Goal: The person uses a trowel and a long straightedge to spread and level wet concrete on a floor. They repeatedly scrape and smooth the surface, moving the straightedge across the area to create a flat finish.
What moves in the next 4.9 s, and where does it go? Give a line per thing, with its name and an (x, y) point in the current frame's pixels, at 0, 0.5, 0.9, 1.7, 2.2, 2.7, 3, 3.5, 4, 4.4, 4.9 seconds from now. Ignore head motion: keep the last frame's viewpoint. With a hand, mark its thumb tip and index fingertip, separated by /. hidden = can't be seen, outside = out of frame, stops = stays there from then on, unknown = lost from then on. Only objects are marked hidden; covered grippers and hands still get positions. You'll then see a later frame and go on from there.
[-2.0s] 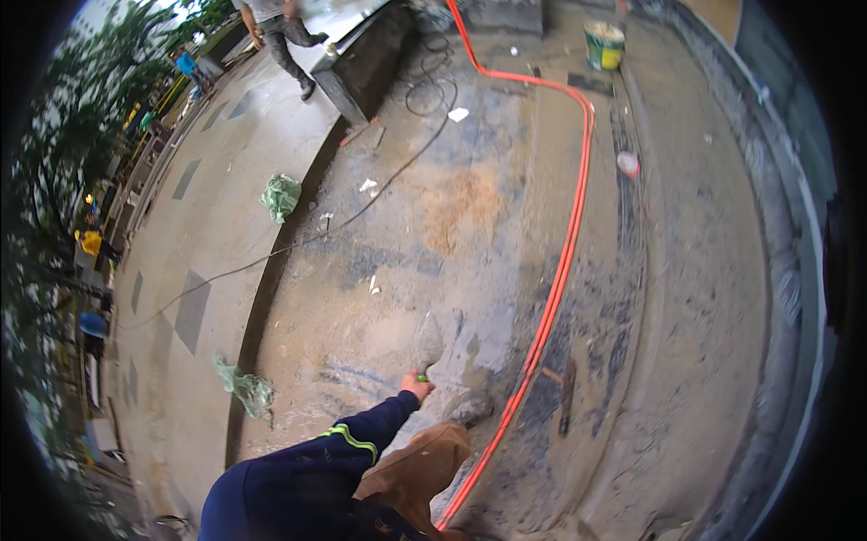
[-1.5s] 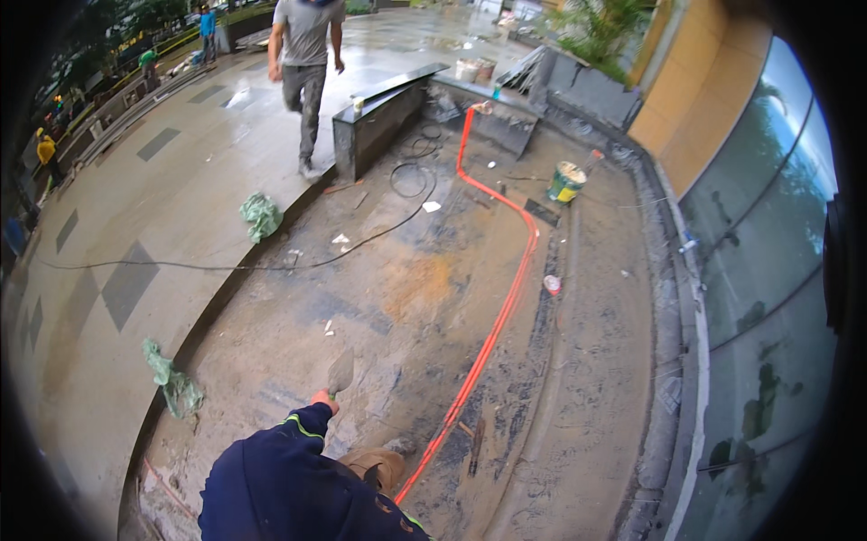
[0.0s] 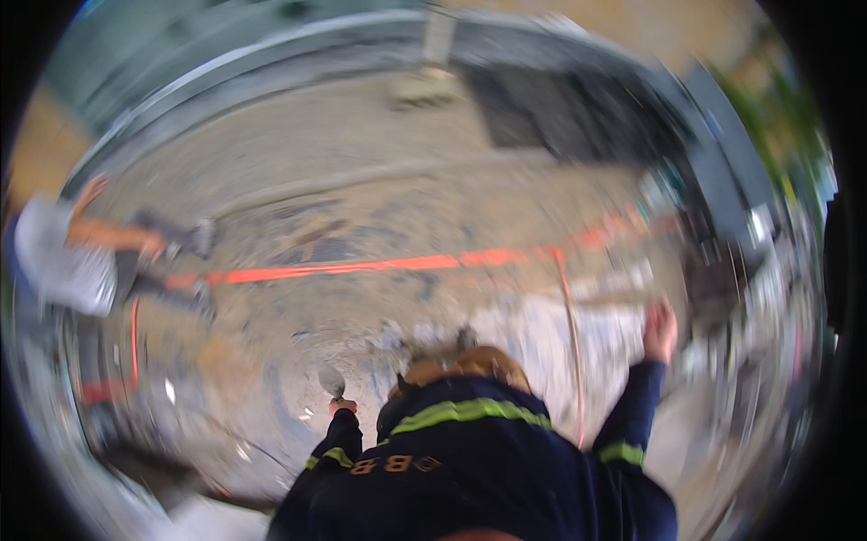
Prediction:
green-handled trowel: (333, 385) (326, 326) (442, 310) (451, 314) (488, 312) (516, 308) (502, 329) (432, 348) (366, 415) (341, 368) (406, 257)
long muddy strip of sheeting: hidden (647, 370) (686, 439) (682, 520) (631, 540) outside (588, 526) hidden hidden hidden hidden
left hand: (350, 403)/(344, 399) (340, 362)/(331, 355) (434, 350)/(429, 339) (436, 346)/(433, 336) (478, 326)/(479, 311) (506, 321)/(512, 310) (492, 335)/(492, 315) (444, 372)/(432, 359) (389, 435)/(380, 433) (345, 376)/(338, 370) (435, 296)/(424, 281)
right hand: (654, 310)/(658, 298) (683, 396)/(681, 393) (727, 468)/(726, 469) outside outside outside outside (578, 381)/(578, 376) (583, 369)/(585, 372) (536, 369)/(540, 366) (439, 273)/(428, 289)

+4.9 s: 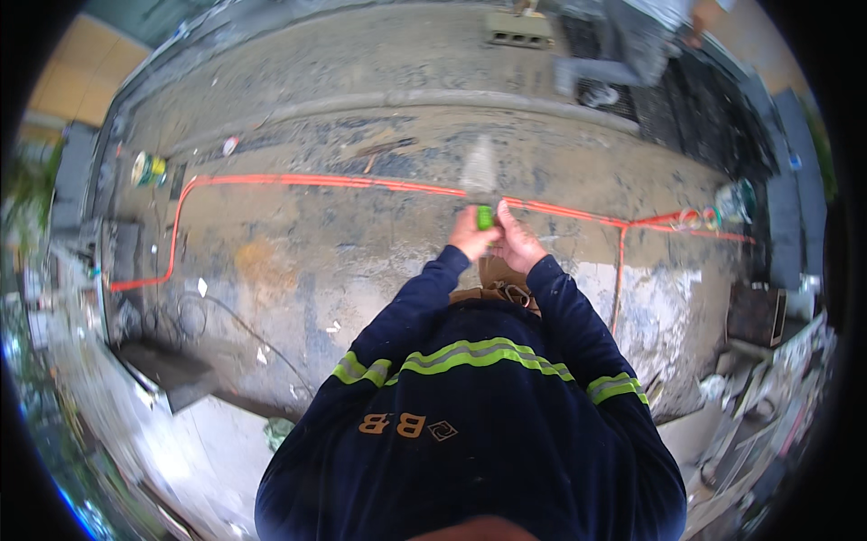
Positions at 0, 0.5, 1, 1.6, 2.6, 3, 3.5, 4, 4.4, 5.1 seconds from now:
green-handled trowel: (481, 183) (526, 170) (398, 151) (431, 221) (421, 234) (420, 217) (426, 227) (426, 218) hidden hidden
dark stick hand broom: (385, 147) (385, 147) (385, 147) (392, 143) (375, 151) (518, 128) (494, 133) (440, 134) (375, 137) (337, 144)
left hand: (502, 231)/(494, 213) (415, 207)/(406, 204) (411, 160)/(420, 167) (419, 230)/(415, 234) (412, 237)/(411, 238) (400, 222)/(399, 223) (412, 231)/(408, 231) (412, 224)/(409, 226) (406, 213)/(405, 214) (395, 190)/(397, 191)
right hand: (511, 208)/(496, 222) (516, 155)/(516, 161) (422, 158)/(424, 151) (410, 148)/(409, 143) (387, 169)/(394, 166) (524, 148)/(527, 152) (498, 159)/(507, 157) (436, 158)/(444, 156) (382, 163)/(387, 158) (352, 165)/(355, 159)

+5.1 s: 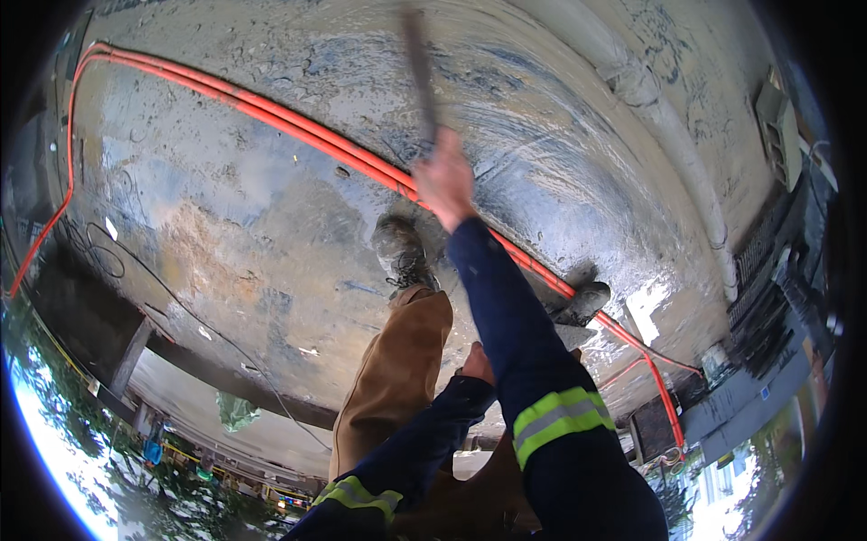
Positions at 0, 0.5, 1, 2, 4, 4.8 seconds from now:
green-handled trowel: hidden (568, 355) (455, 329) (241, 261) (218, 428) (201, 455)
dark stick hand broom: (423, 84) (335, 84) (570, 171) (705, 446) hidden (517, 371)
left hand: (517, 360)/(516, 348) (527, 383)/(527, 373) (530, 376)/(531, 366) (256, 254)/(264, 248) (237, 436)/(239, 432) (212, 457)/(222, 457)
right hand: (435, 155)/(448, 138) (359, 134)/(365, 128) (521, 180)/(536, 182) (663, 476)/(672, 470) (365, 448)/(364, 443) (468, 379)/(477, 375)

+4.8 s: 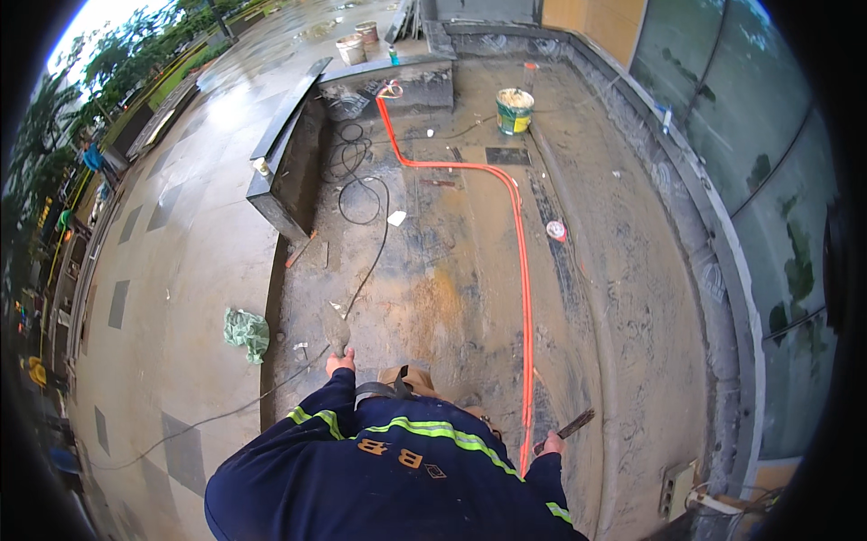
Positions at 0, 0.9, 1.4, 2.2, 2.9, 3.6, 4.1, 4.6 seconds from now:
green-handled trowel: (337, 335) (368, 242) (388, 255) (376, 225) (405, 236) (428, 225) (390, 210) (369, 177)
dark stick hand broom: (568, 430) (530, 435) (493, 457) (543, 423) (521, 424) (473, 421) (509, 360) (534, 286)
left hand: (352, 349)/(338, 356) (377, 248)/(371, 255) (395, 272)/(387, 276) (385, 240)/(381, 245) (419, 244)/(417, 245) (430, 233)/(423, 233) (399, 203)/(403, 211) (375, 188)/(372, 193)
right hand: (551, 430)/(547, 435) (507, 433)/(506, 443) (477, 450)/(468, 455) (529, 419)/(524, 426) (495, 420)/(496, 424) (456, 404)/(447, 420) (488, 355)/(492, 361) (520, 291)/(518, 298)

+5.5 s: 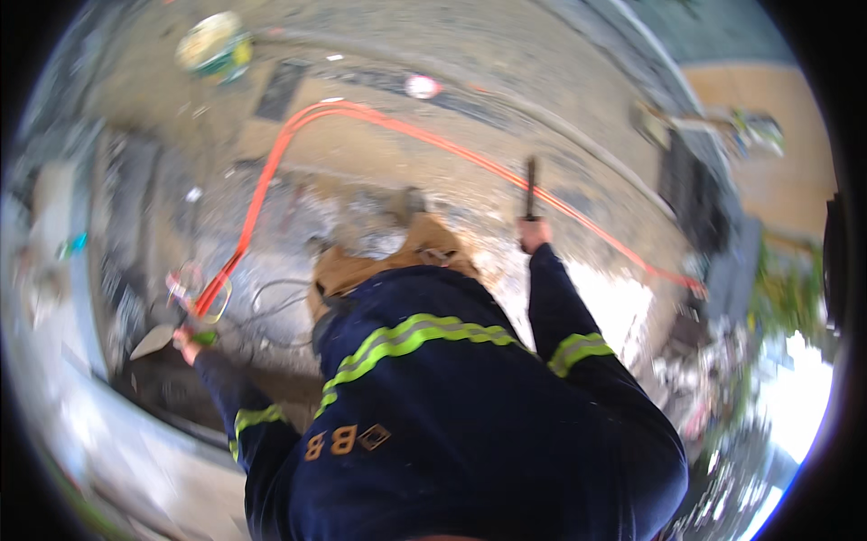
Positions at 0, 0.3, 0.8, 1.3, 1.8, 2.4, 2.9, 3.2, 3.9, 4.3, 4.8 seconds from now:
green-handled trowel: (163, 338) (181, 314) (135, 283) (102, 470) hidden outside outside outside (247, 532) outside (391, 388)
dark stick hand broom: (530, 197) (503, 275) (490, 228) (481, 235) (525, 240) (521, 278) (540, 321) (527, 331) (542, 341) (549, 378) (560, 324)
long orange conduit with coiled wires: (427, 138) (427, 138) (423, 156) (449, 168) (436, 236) (449, 348) (485, 456) (497, 496) (462, 387) (440, 239) (440, 239)
left hand: (172, 352)/(167, 336) (187, 298)/(189, 299) (138, 277)/(138, 274) (75, 467)/(73, 439) unknown
right hand: (508, 223)/(514, 228) (489, 297)/(501, 301) (471, 254)/(486, 256) (473, 252)/(481, 257) (512, 255)/(515, 259) (513, 292)/(515, 297) (531, 326)/(532, 331) (521, 336)/(523, 339) (532, 349)/(533, 355) (537, 385)/(535, 391) (550, 338)/(551, 341)

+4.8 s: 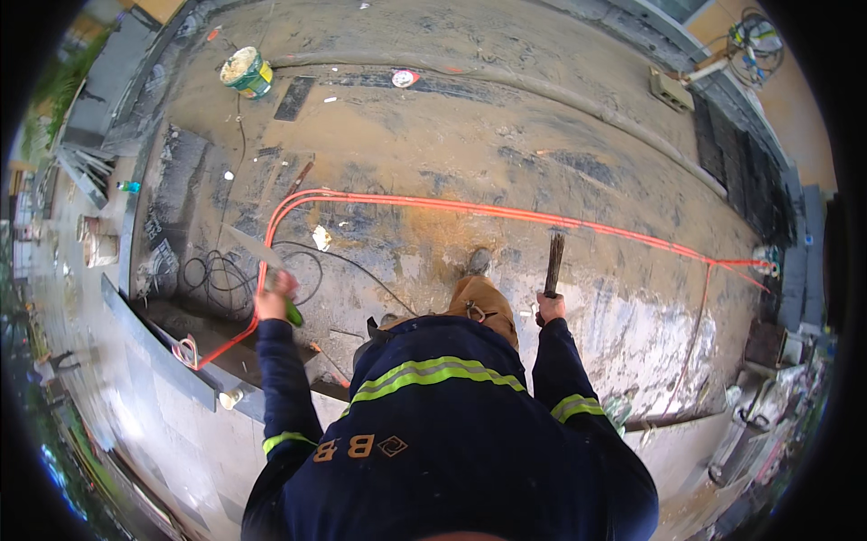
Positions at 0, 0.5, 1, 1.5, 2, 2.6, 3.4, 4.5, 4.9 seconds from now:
green-handled trowel: (264, 260) (344, 340) (385, 196) (469, 184) (468, 188) (466, 182) (461, 177) (446, 188) (445, 181)
dark stick hand broom: (553, 273) (587, 256) (575, 214) (566, 201) (462, 157) (491, 139) (490, 115) (500, 148) (460, 177)
short orange pipe offcut: hidden hidden hidden (523, 142) (464, 149) (430, 175) stops
left hand: (282, 273)/(286, 278) (350, 366)/(347, 378) (387, 216)/(377, 219) (480, 195)/(478, 196) (482, 197)/(479, 196) (484, 190)/(481, 188) (479, 183)/(476, 182) (465, 192)/(462, 190) (464, 187)/(460, 185)
right hand: (540, 292)/(545, 298) (571, 270)/(573, 278) (573, 235)/(577, 241) (559, 220)/(565, 221) (471, 178)/(473, 177) (497, 155)/(500, 154) (487, 126)/(492, 126) (503, 171)/(508, 164) (467, 197)/(468, 197)

